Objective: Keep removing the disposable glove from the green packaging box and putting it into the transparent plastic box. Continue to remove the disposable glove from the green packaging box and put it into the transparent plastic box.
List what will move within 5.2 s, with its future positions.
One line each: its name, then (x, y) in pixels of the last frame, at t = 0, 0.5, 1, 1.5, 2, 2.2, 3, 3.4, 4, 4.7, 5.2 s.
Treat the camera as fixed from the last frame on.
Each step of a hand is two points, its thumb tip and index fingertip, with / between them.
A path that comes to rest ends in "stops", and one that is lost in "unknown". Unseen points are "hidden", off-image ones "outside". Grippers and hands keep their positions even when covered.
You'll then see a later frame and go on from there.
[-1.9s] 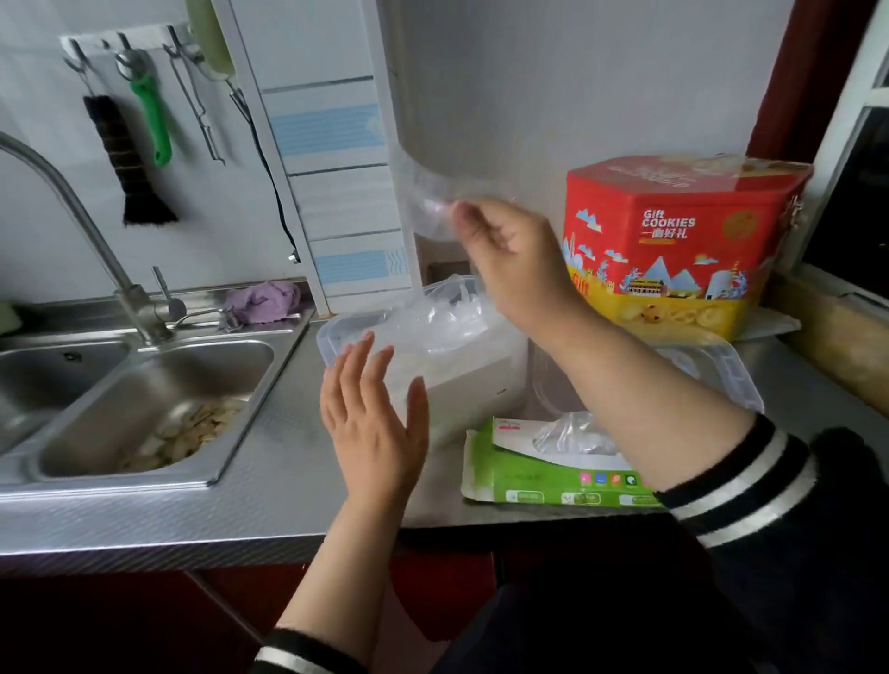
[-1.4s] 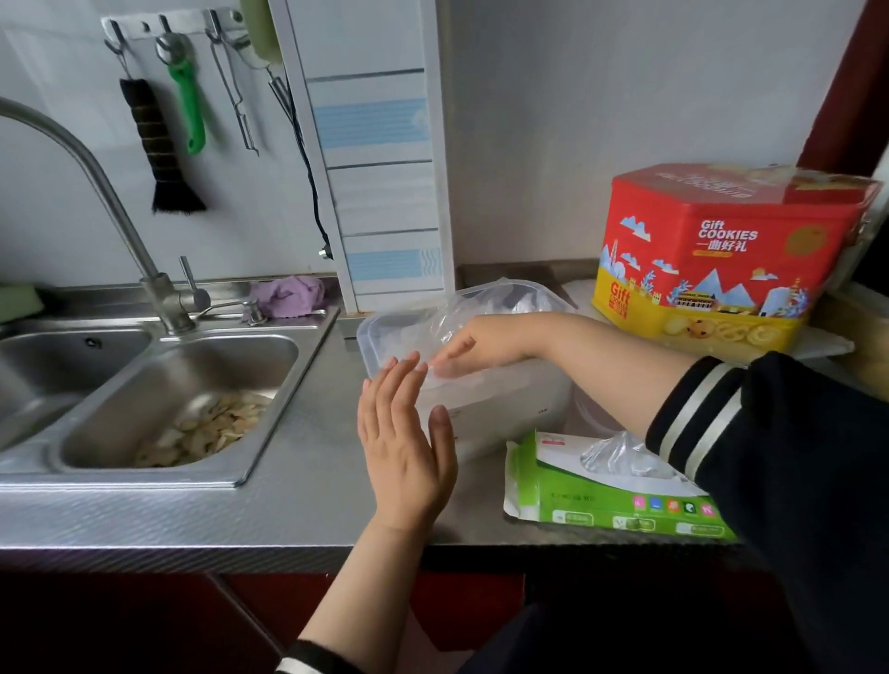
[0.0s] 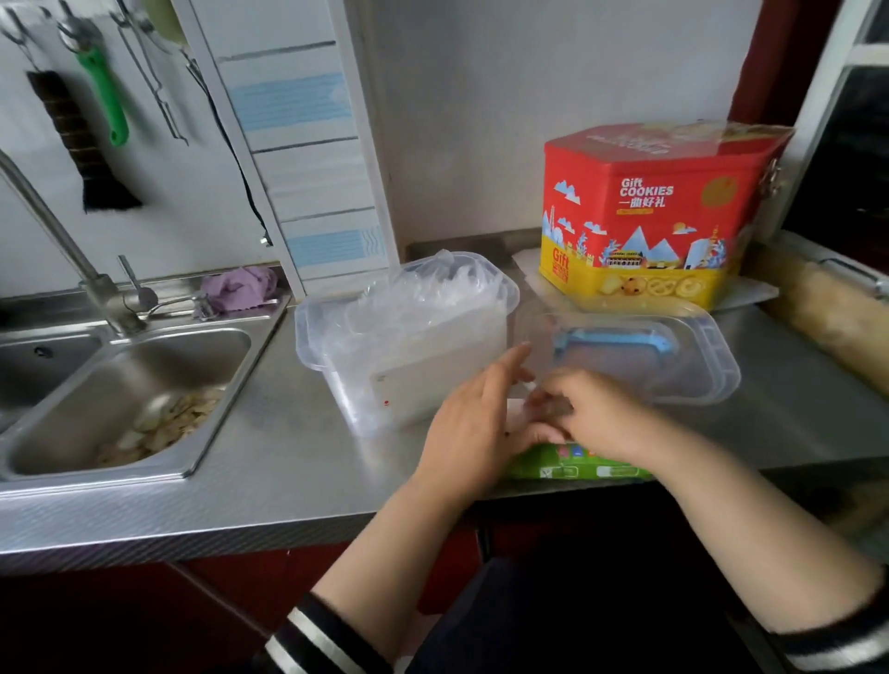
clear disposable glove: (535, 411) (575, 319) (497, 142) (371, 307) (381, 301) (381, 301) hidden hidden hidden hidden hidden
clear disposable glove: hidden hidden hidden hidden hidden hidden (537, 426) (556, 415) (602, 336) (364, 292) (375, 309)
left hand: (566, 432)/(527, 346) (569, 453)/(511, 358) (414, 382)/(405, 350) (384, 384)/(361, 344) (383, 383)/(360, 343) (380, 384)/(357, 344) (568, 446)/(526, 379) (574, 458)/(525, 376) (574, 456)/(526, 380) (571, 451)/(525, 383) (570, 449)/(525, 384)
right hand: (525, 417)/(524, 414) (626, 260)/(608, 265) (553, 128)/(525, 174) (360, 323)/(381, 334) (464, 198)/(450, 196) (512, 191)/(499, 227) (534, 404)/(544, 421) (568, 370)/(576, 404) (673, 269)/(635, 275) (388, 284)/(385, 291) (390, 330)/(403, 320)

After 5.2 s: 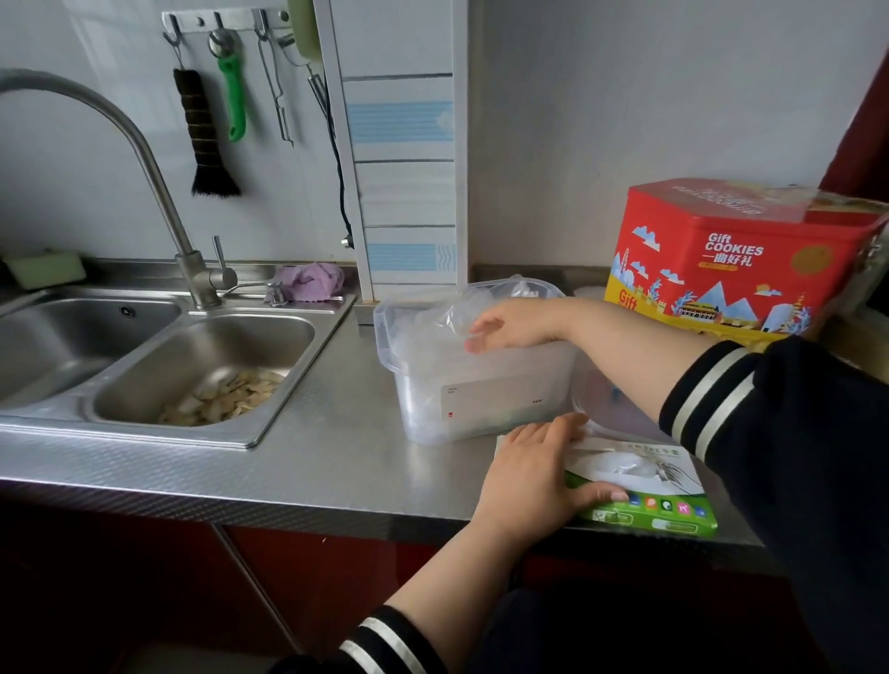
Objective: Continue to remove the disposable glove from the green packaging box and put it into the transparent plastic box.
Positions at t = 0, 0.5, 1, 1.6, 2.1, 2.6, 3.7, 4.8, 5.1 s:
clear disposable glove: (451, 322) (478, 318) hidden hidden hidden hidden hidden hidden hidden
clear disposable glove: hidden hidden hidden (605, 462) (655, 354) (488, 255) hidden hidden hidden
clear disposable glove: hidden hidden hidden hidden hidden hidden (592, 455) (639, 243) (447, 270)
left hand: (632, 492)/(586, 419) (626, 489)/(583, 416) (623, 495)/(576, 407) (625, 495)/(578, 404) (629, 498)/(586, 420) (621, 494)/(582, 408) (619, 492)/(576, 401) (625, 498)/(586, 410) (621, 493)/(578, 402)
right hand: (461, 344)/(469, 337) (585, 221)/(568, 235) (583, 465)/(595, 459) (584, 447)/(594, 441) (732, 288)/(699, 278) (477, 221)/(485, 257) (584, 469)/(582, 446) (668, 196)/(654, 211) (479, 246)/(474, 245)

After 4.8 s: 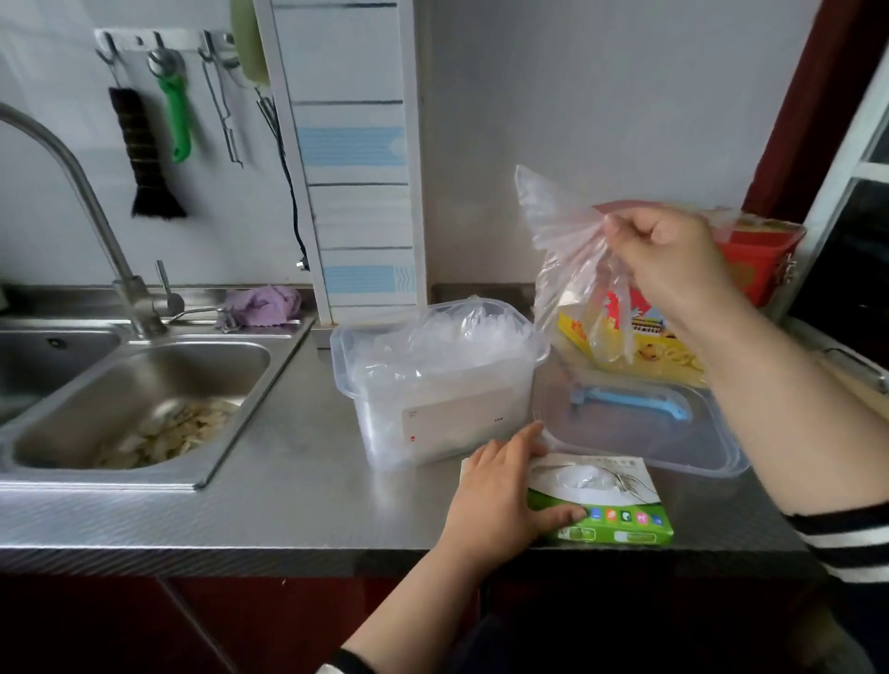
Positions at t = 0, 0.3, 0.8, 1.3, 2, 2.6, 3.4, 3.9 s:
clear disposable glove: (581, 264) (399, 294) (408, 352) (441, 343) hidden hidden hidden hidden
clear disposable glove: hidden hidden hidden hidden (562, 465) (590, 304) (418, 340) hidden
left hand: (584, 510)/(543, 425) (580, 505)/(535, 417) (579, 501)/(535, 413) (580, 503)/(536, 414) (582, 508)/(536, 418) (552, 474)/(530, 430) (539, 497)/(514, 447) (541, 505)/(513, 448)
right hand: (605, 219)/(593, 233) (431, 268)/(426, 267) (410, 311)/(414, 338) (555, 288)/(539, 302) (554, 431)/(562, 442) (624, 240)/(612, 258) (463, 271)/(457, 282) (538, 473)/(545, 469)

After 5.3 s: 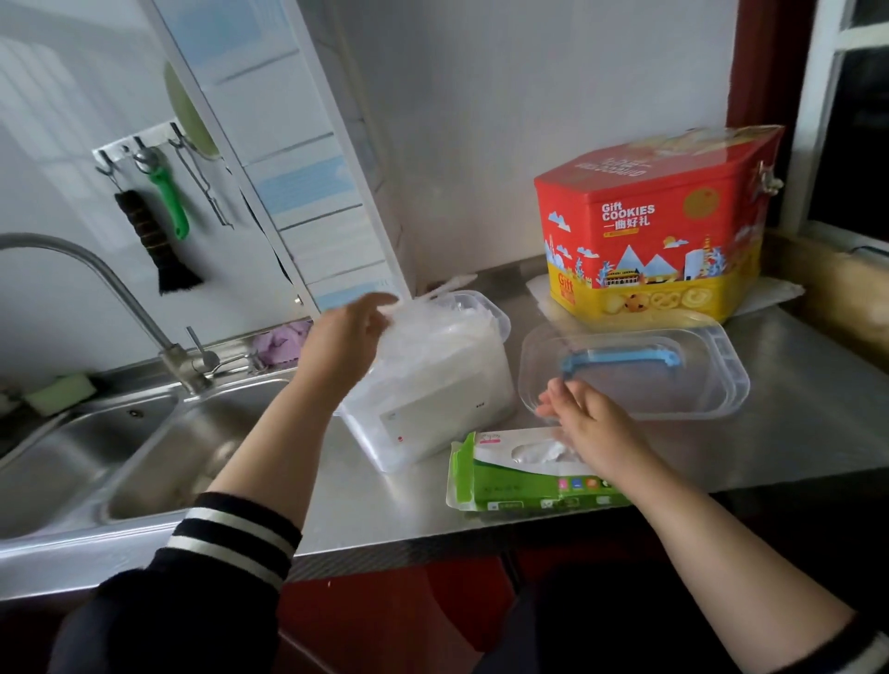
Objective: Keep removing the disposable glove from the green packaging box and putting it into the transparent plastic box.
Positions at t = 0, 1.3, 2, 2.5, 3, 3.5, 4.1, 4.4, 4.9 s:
clear disposable glove: hidden (561, 444) (542, 426) (362, 274) (422, 336) (401, 341) (375, 321) (406, 335) (411, 354)
left hand: (381, 318)/(391, 300) (554, 441)/(550, 433) (500, 374)/(510, 394) (343, 224)/(360, 227) (408, 351)/(412, 338) (365, 313)/(368, 315) (337, 304)/(344, 298) (371, 341)/(372, 349) (394, 364)/(396, 360)
right hand: (550, 378)/(537, 401) (566, 359)/(542, 385) (538, 479)/(549, 416) (535, 479)/(538, 424) (531, 476)/(534, 424) (472, 365)/(468, 349) (441, 261)/(426, 262) (460, 278)/(422, 266) (421, 367)/(415, 362)

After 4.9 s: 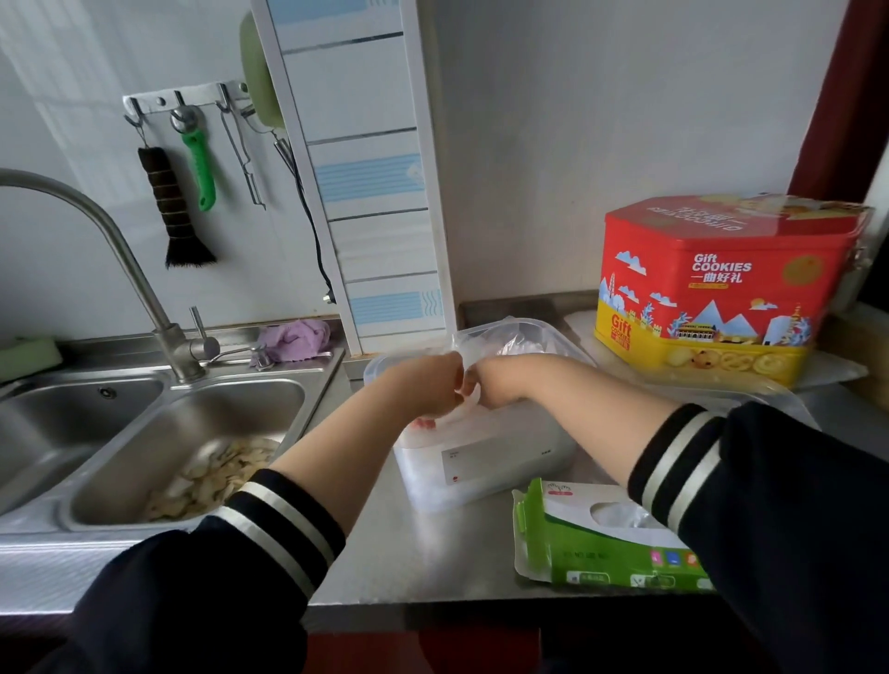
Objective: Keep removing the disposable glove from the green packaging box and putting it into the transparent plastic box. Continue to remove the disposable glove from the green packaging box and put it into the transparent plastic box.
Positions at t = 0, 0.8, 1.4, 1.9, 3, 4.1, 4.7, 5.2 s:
clear disposable glove: (472, 382) (513, 365) hidden hidden hidden hidden hidden hidden
clear disposable glove: hidden hidden hidden hidden (629, 495) (688, 381) (668, 452) (624, 406)
clear disposable glove: hidden hidden hidden hidden hidden (656, 391) (599, 439) (522, 390)
left hand: (451, 390)/(452, 386) (479, 334)/(469, 337) (654, 558)/(599, 470) (657, 558)/(599, 465) (649, 556)/(594, 486) (588, 408)/(591, 428) (576, 326)/(576, 350) (463, 310)/(478, 324)
right hand: (480, 397)/(468, 389) (554, 298)/(552, 301) (608, 509)/(619, 515) (604, 510)/(614, 508) (613, 457)/(624, 472) (746, 270)/(701, 293) (647, 356)/(618, 370) (661, 324)/(633, 328)

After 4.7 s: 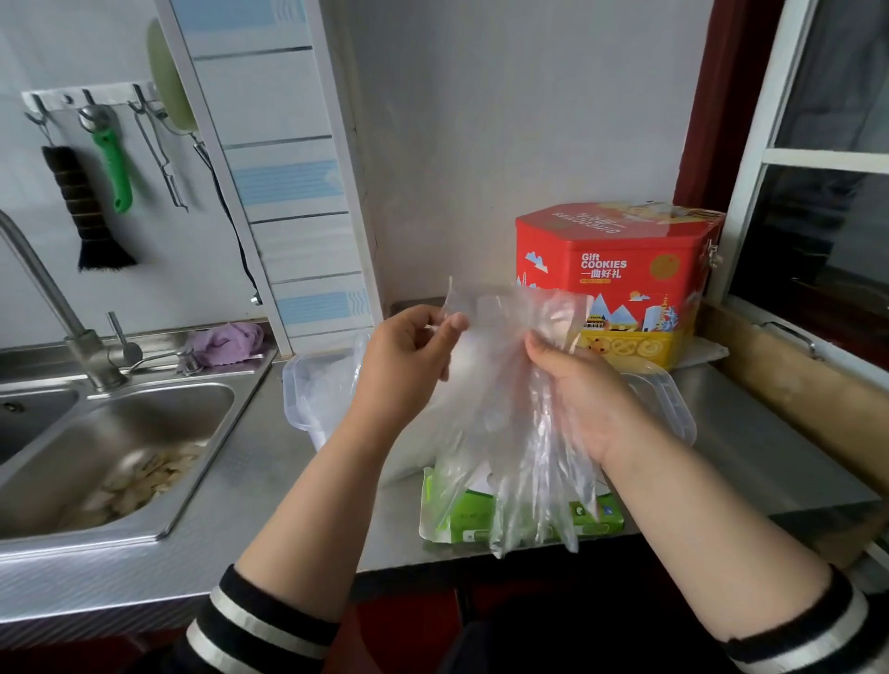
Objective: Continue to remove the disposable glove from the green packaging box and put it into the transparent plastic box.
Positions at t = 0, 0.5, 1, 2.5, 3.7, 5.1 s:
clear disposable glove: (535, 417) (507, 383) (379, 233) hidden hidden hidden
clear disposable glove: (479, 410) (416, 373) (209, 346) (390, 298) (383, 356) (407, 365)
clear disposable glove: hidden hidden hidden (494, 464) (494, 464) (520, 466)
left hand: (457, 313)/(458, 334) (363, 303)/(378, 316) (137, 339)/(160, 350) (281, 235)/(298, 244) (364, 396)/(361, 358) (536, 513)/(501, 439)
right hand: (518, 337)/(495, 350) (535, 311)/(511, 315) (340, 265)/(332, 250) (432, 238)/(422, 241) (372, 358)/(376, 357) (517, 453)/(520, 463)

